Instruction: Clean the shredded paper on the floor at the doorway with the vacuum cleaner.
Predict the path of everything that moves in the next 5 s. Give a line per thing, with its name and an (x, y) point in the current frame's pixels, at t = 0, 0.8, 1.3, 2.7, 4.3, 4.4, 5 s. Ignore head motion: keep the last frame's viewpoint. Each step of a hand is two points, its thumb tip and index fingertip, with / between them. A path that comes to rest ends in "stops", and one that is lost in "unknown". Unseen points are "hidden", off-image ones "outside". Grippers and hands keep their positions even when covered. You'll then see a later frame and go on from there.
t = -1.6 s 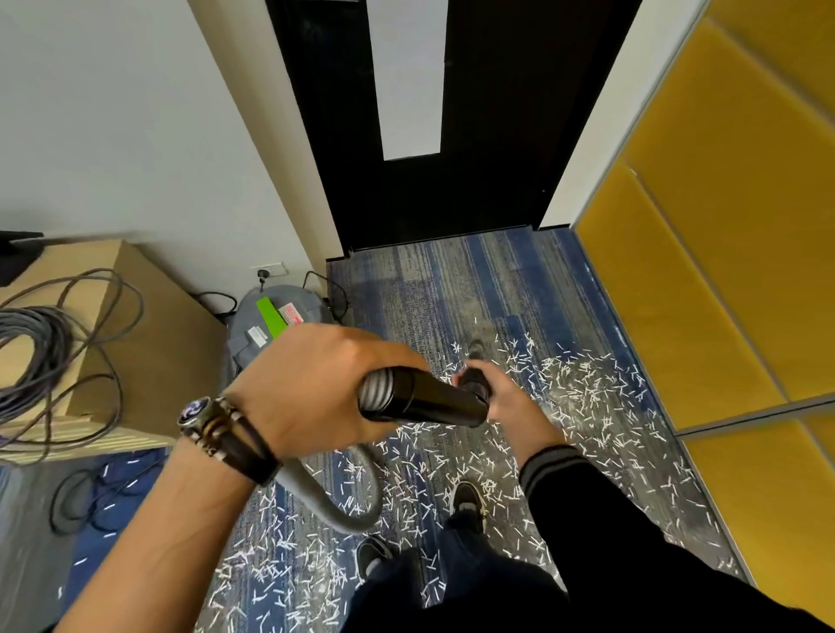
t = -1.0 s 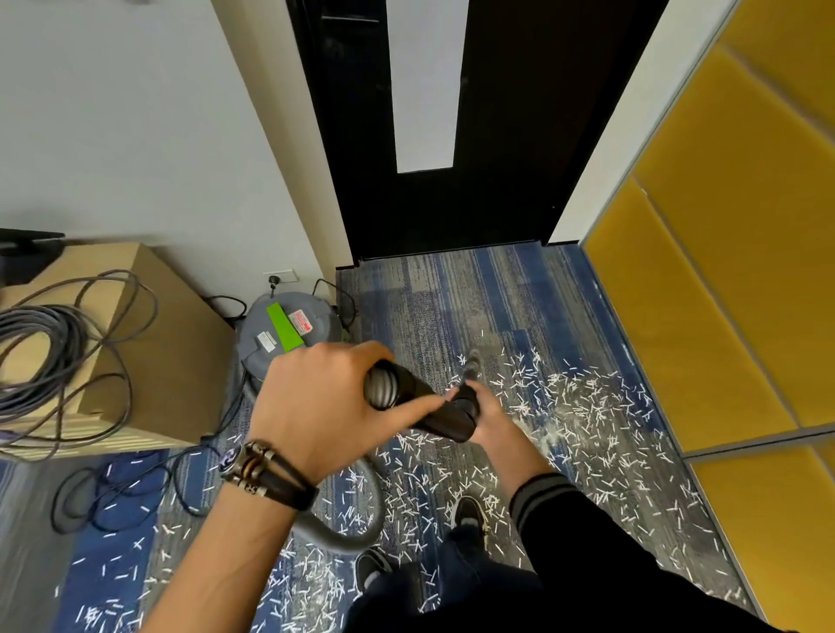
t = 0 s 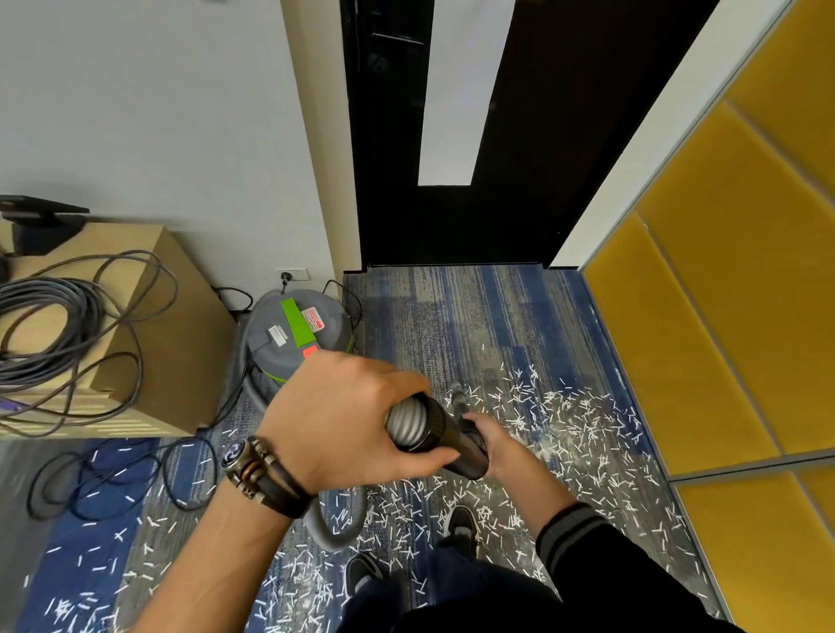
black vacuum wand with grey hose: (454, 441) (501, 392) (540, 381) (555, 422) (603, 424) (615, 433) (610, 451)
left hand: (457, 451)/(415, 412) (519, 385)/(491, 351) (584, 358)/(558, 330) (590, 410)/(564, 379) (684, 413)/(668, 381) (697, 422)/(677, 390) (657, 475)/(646, 417)
right hand: (467, 421)/(459, 434) (504, 365)/(498, 378) (521, 363)/(525, 369) (542, 402)/(544, 410) (583, 398)/(579, 407) (591, 406)/(587, 415) (599, 421)/(597, 429)

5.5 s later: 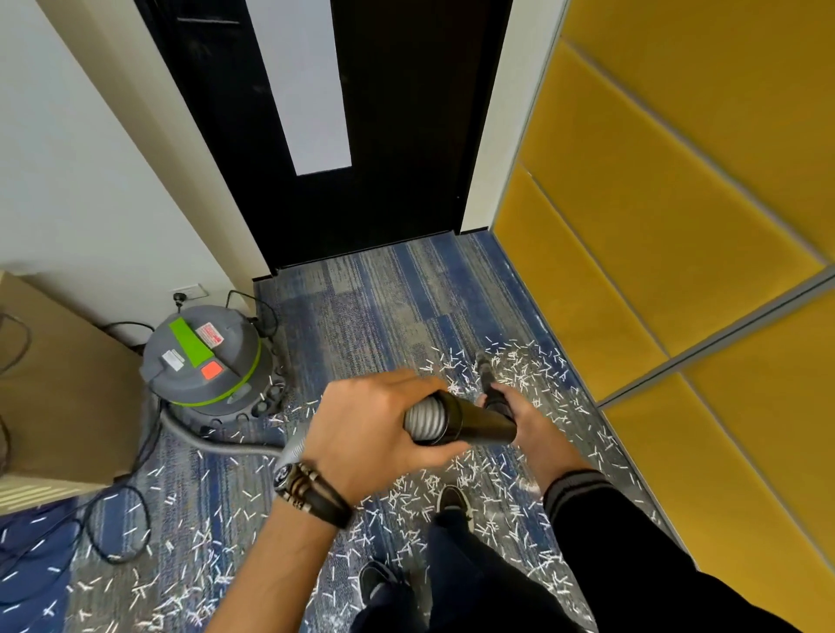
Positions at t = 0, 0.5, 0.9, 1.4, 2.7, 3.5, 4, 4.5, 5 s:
black vacuum wand with grey hose: (480, 423) (515, 386) (526, 363) (554, 363) (591, 358) (591, 365) (565, 381) (575, 405) (545, 393)
left hand: (469, 442)/(448, 394) (527, 375)/(505, 338) (540, 348)/(518, 313) (584, 351)/(556, 318) (631, 336)/(609, 307) (633, 338)/(609, 313) (600, 361)/(576, 335) (600, 394)/(574, 363) (571, 378)/(549, 351)
right hand: (496, 386)/(486, 394) (516, 366)/(507, 375) (522, 342)/(521, 355) (540, 341)/(539, 352) (585, 349)/(583, 358) (587, 355)/(581, 366) (567, 370)/(564, 378) (585, 389)/(580, 399) (554, 381)/(551, 390)

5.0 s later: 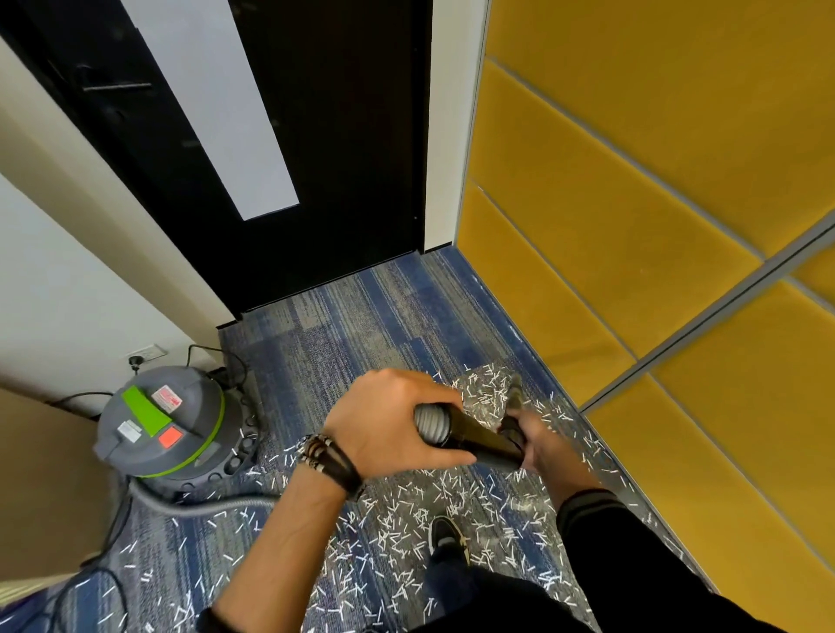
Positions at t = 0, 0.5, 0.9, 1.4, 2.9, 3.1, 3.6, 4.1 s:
black vacuum wand with grey hose: (487, 442) (501, 432) (483, 453) (477, 473) (452, 449) (440, 482) (403, 498) (382, 499)
left hand: (480, 453)/(464, 416) (498, 449)/(478, 411) (470, 468)/(453, 428) (463, 496)/(447, 448) (437, 481)/(415, 435) (425, 520)/(404, 467) (368, 552)/(350, 503) (332, 576)/(313, 520)
right hand: (509, 415)/(508, 424) (514, 400)/(513, 412) (507, 425)/(504, 438) (501, 436)/(494, 451) (465, 412)/(456, 431) (455, 441)/(448, 460) (421, 442)/(422, 457) (403, 431)/(402, 452)

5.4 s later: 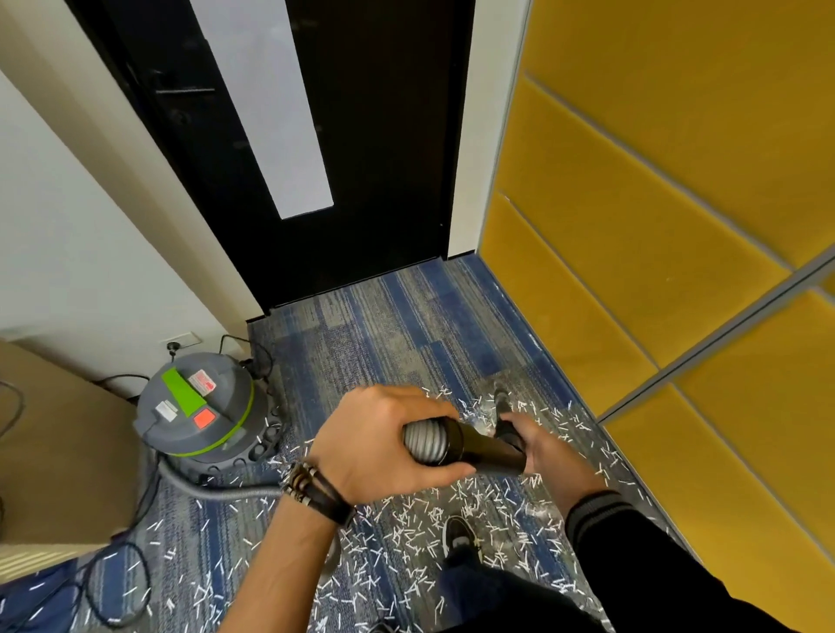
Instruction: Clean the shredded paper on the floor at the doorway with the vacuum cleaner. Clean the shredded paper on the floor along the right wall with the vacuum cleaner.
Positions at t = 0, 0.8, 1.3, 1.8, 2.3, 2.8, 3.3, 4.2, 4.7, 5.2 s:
black vacuum wand with grey hose: (488, 452) (511, 468) (562, 455) (585, 445) (574, 464) (559, 513) (566, 555) outside outside outside
left hand: (476, 463)/(462, 421) (508, 475)/(500, 430) (566, 455)/(551, 417) (598, 438)/(583, 401) (593, 445)/(580, 412) (568, 522)/(556, 475) (560, 578)/(553, 526) outside/(607, 623) outside outside
right hand: (498, 419)/(495, 433) (527, 442)/(519, 455) (571, 427)/(568, 441) (594, 425)/(588, 438) (595, 455)/(585, 465) (583, 486)/(571, 500) (594, 508)/(589, 523) (630, 575)/(625, 591) outside outside

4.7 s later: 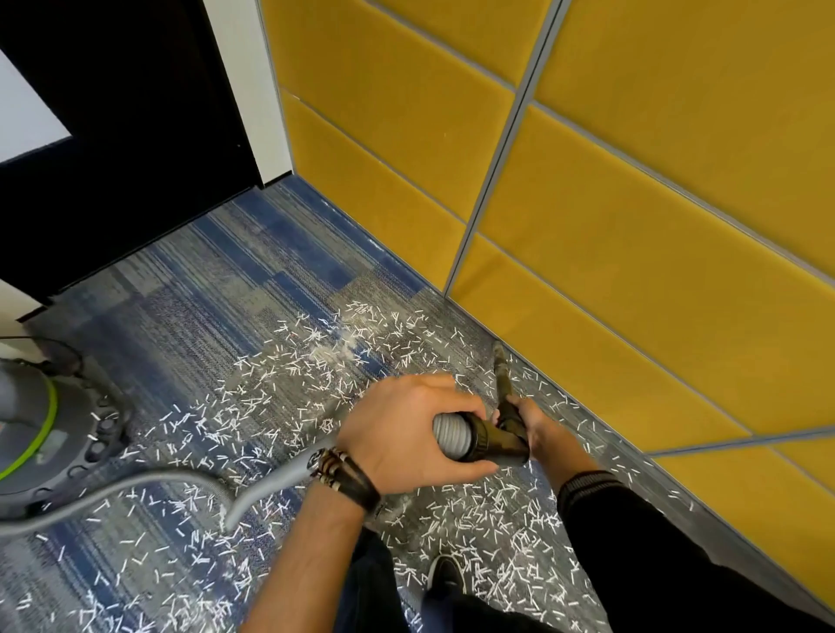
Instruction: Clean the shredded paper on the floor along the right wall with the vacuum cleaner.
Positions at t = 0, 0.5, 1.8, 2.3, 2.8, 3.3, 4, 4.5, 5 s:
black vacuum wand with grey hose: (500, 445) (550, 465) (623, 545) (651, 576) (620, 582) (663, 615) (721, 614) (673, 587) outside
left hand: (502, 465)/(485, 419) (579, 512)/(544, 455) (684, 616)/(646, 541) outside/(689, 577) outside/(672, 608) outside outside/(788, 614) outside/(720, 589) outside
right hand: (508, 398)/(500, 414) (544, 412)/(541, 429) (613, 484)/(610, 495) (647, 521)/(639, 530) (605, 511)/(598, 523) (641, 539)/(635, 551) (702, 554)/(697, 565) (671, 532)/(667, 540) (675, 601)/(668, 612)

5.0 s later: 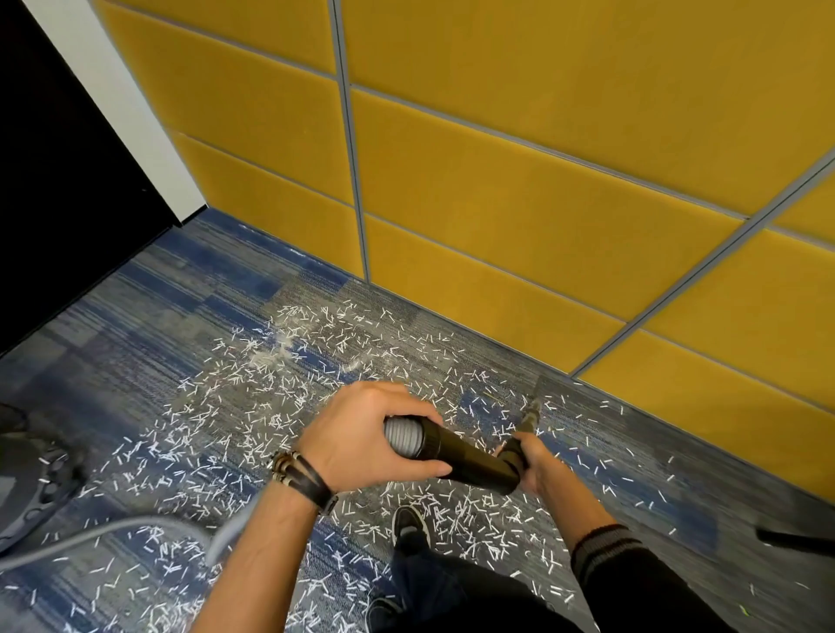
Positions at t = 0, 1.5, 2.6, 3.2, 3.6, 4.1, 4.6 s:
black vacuum wand with grey hose: (472, 462) (467, 515) (471, 489) (507, 524) (528, 552) (565, 559) (598, 505)
left hand: (452, 466)/(446, 421) (450, 599)/(432, 525) (448, 551)/(431, 491) (484, 581)/(471, 525) (509, 615)/(494, 546) (566, 605)/(553, 548) (635, 560)/(607, 499)
right hand: (511, 436)/(506, 445) (487, 455)/(487, 467) (485, 435)/(487, 445) (526, 478)/(527, 497) (547, 508)/(543, 522) (580, 499)/(576, 515) (595, 449)/(593, 464)

